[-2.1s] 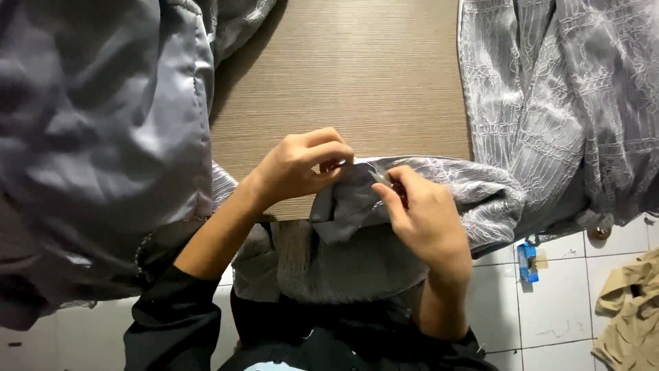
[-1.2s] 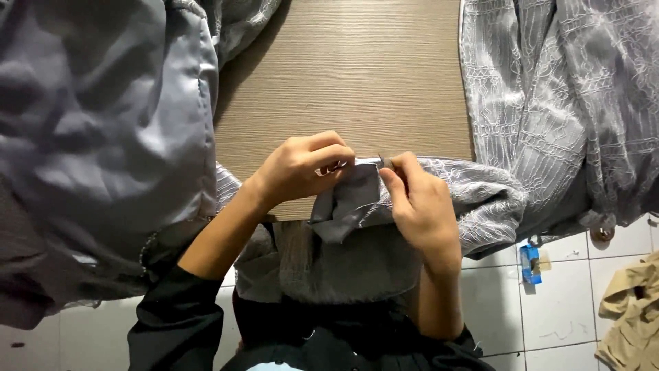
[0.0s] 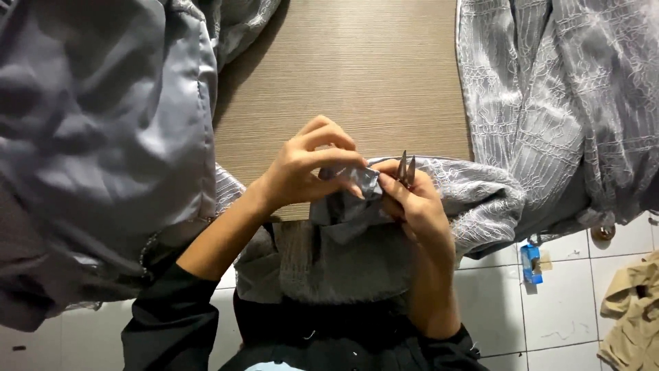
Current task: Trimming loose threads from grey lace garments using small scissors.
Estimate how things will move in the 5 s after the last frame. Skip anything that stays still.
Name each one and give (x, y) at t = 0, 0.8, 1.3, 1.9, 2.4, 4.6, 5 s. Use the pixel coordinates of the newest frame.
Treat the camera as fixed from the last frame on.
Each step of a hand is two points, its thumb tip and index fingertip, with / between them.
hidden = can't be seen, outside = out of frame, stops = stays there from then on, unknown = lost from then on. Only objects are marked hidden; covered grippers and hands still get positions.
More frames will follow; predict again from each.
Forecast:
small thread scissors: (406, 171) (393, 171) (367, 183) (358, 177) (430, 170) hidden hidden
grey lace garment: (373, 231) (373, 231) (373, 234) (372, 234) (375, 238) (416, 253) (392, 269)
left hand: (365, 188)/(364, 165) (356, 163)/(355, 164) (350, 154)/(352, 156) (352, 159)/(350, 159) (348, 149)/(349, 144) (279, 232)/(275, 226) (300, 229)/(313, 225)
right hand: (383, 177)/(367, 169) (373, 177)/(366, 167) (359, 190)/(352, 184) (353, 184)/(349, 191) (391, 173)/(400, 168) unknown

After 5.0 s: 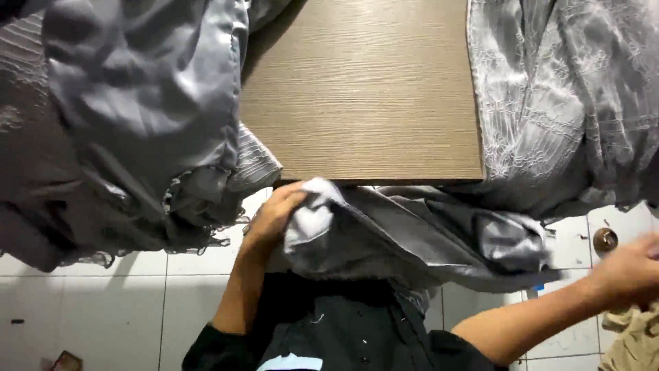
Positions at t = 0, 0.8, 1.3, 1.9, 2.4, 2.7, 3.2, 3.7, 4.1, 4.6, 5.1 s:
small thread scissors: hidden (415, 216) (433, 193) (427, 210) (422, 223) (418, 232) (445, 191) (495, 117) hidden hidden hidden
grey lace garment: (396, 235) (384, 228) (383, 223) (425, 216) (402, 237) (354, 226) (350, 149) (410, 160) (450, 126) (576, 196) (581, 159)
left hand: (309, 192)/(322, 191) (352, 177)/(368, 159) (355, 197)/(366, 179) (356, 210)/(356, 203) (312, 241)/(329, 235) (312, 195)/(317, 180) (309, 75)/(321, 62) (412, 209)/(406, 122) (458, 115)/(448, 95) (407, 146)/(410, 124) (406, 153)/(404, 136)

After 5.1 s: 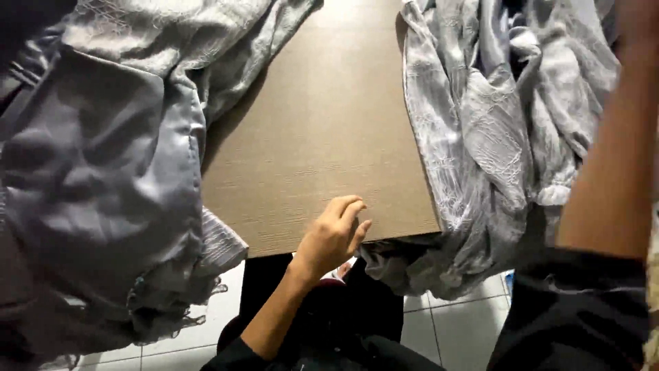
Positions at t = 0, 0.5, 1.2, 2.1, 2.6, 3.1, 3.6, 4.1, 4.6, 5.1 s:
grey lace garment: (528, 210) (517, 166) (497, 179) (497, 181) (507, 197) (522, 198) (514, 196) (510, 200) stops
grey lace garment: (111, 153) (111, 153) (111, 153) (111, 153) (111, 153) (111, 153) (111, 153) (100, 151) (226, 135) (256, 166)
left hand: (369, 224)/(365, 207) (364, 223)/(364, 213) (361, 228)/(364, 223) (461, 200)/(507, 208) (492, 166)/(515, 169) (477, 153)/(507, 148) (421, 185)/(473, 172) (243, 72)/(230, 36) (304, 213)/(296, 212) outside/(341, 353)

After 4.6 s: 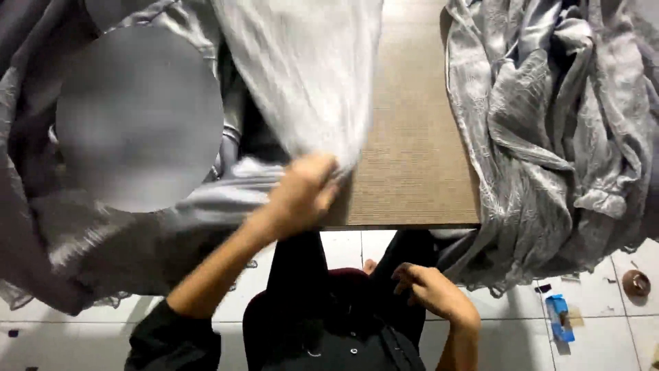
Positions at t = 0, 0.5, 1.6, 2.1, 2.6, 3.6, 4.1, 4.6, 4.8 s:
small thread scissors: hidden hidden hidden hidden hidden hidden (443, 223) (453, 238) (476, 254)
grey lace garment: (273, 103) (296, 138) (373, 135) (379, 153) (375, 164) (323, 182) (329, 156) (341, 164) (345, 181)
left hand: (336, 180)/(329, 179) (333, 335)/(361, 312) (336, 252)/(326, 206) (361, 231)/(359, 236) (317, 144)/(321, 155) (219, 77)/(207, 68) (287, 230)/(284, 192) (257, 216)/(266, 205) (242, 228)/(241, 230)
right hand: (406, 277)/(394, 282) (389, 237)/(397, 234) (545, 103)/(554, 99) (515, 114)/(537, 103) (380, 266)/(410, 246) (555, 113)/(582, 99) (421, 222)/(428, 199) (447, 224)/(437, 220) (462, 231)/(459, 229)

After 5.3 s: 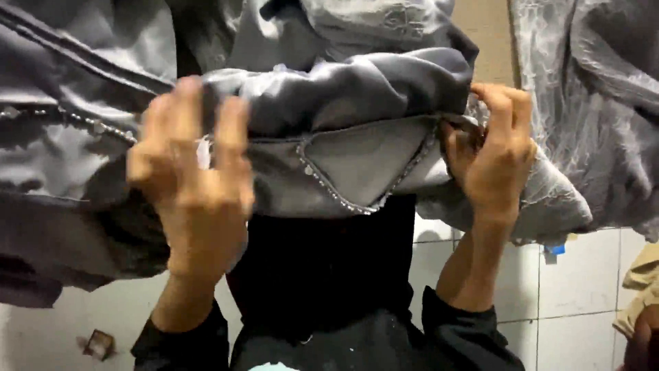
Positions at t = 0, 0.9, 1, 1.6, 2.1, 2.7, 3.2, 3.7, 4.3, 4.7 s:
small thread scissors: (481, 132) (514, 105) (514, 104) (441, 76) (387, 56) (349, 73) (340, 79) (362, 30) (357, 49) (351, 71)
grey lace garment: (350, 113) (369, 92) (373, 89) (348, 66) (346, 72) (349, 66) (349, 67) (360, 68) (359, 72) (355, 74)
left hand: (238, 141)/(240, 108) (320, 55)/(319, 47) (320, 48)/(316, 40) (331, 110)/(314, 70) (332, 86)/(323, 80) (318, 50)/(322, 56) (315, 53)/(322, 53) (349, 89)/(343, 68) (344, 63)/(339, 59) (335, 51)/(329, 57)
right hand: (446, 117)/(478, 90) (465, 95)/(499, 59) (460, 101)/(508, 54) (349, 35)/(348, 47) (355, 65)/(363, 58) (355, 88)/(362, 70) (350, 82)/(362, 80) (366, 37)/(368, 48) (362, 61)/(366, 68) (359, 84)/(370, 81)

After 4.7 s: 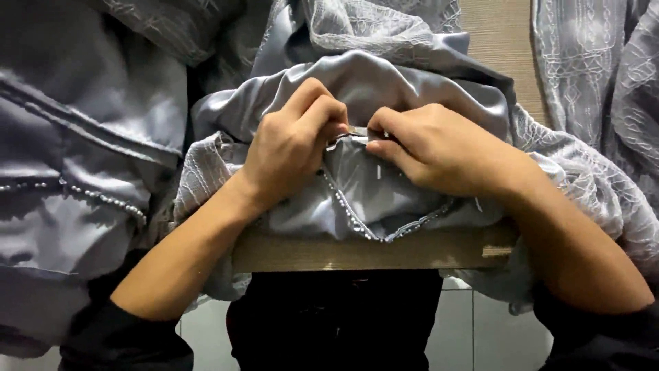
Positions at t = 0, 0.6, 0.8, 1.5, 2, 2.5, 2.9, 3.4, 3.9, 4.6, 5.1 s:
small thread scissors: (362, 133) (369, 125) (368, 125) (348, 137) (347, 131) (355, 135) (350, 137) (350, 140) (454, 102) (376, 126) (435, 63)
grey lace garment: (366, 139) (366, 139) (364, 138) (358, 136) (355, 136) (357, 137) (358, 138) (356, 140) (349, 133) (296, 99) (309, 93)
left hand: (345, 116)/(338, 121) (344, 139)/(341, 128) (337, 129)/(334, 134) (337, 114)/(330, 120) (332, 106)/(326, 113) (337, 128)/(325, 135) (330, 126)/(329, 143) (334, 126)/(327, 148) (294, 71)/(292, 92) (116, 1)/(159, 33) (187, 14)/(205, 67)
right hand: (370, 147)/(383, 143) (374, 135)/(387, 135) (375, 138)/(385, 132) (357, 147)/(377, 142) (364, 138)/(375, 135) (366, 148)/(374, 132) (361, 152)/(372, 139) (365, 141)/(364, 138) (412, 142)/(418, 100) (321, 129)/(355, 112) (391, 73)/(386, 91)

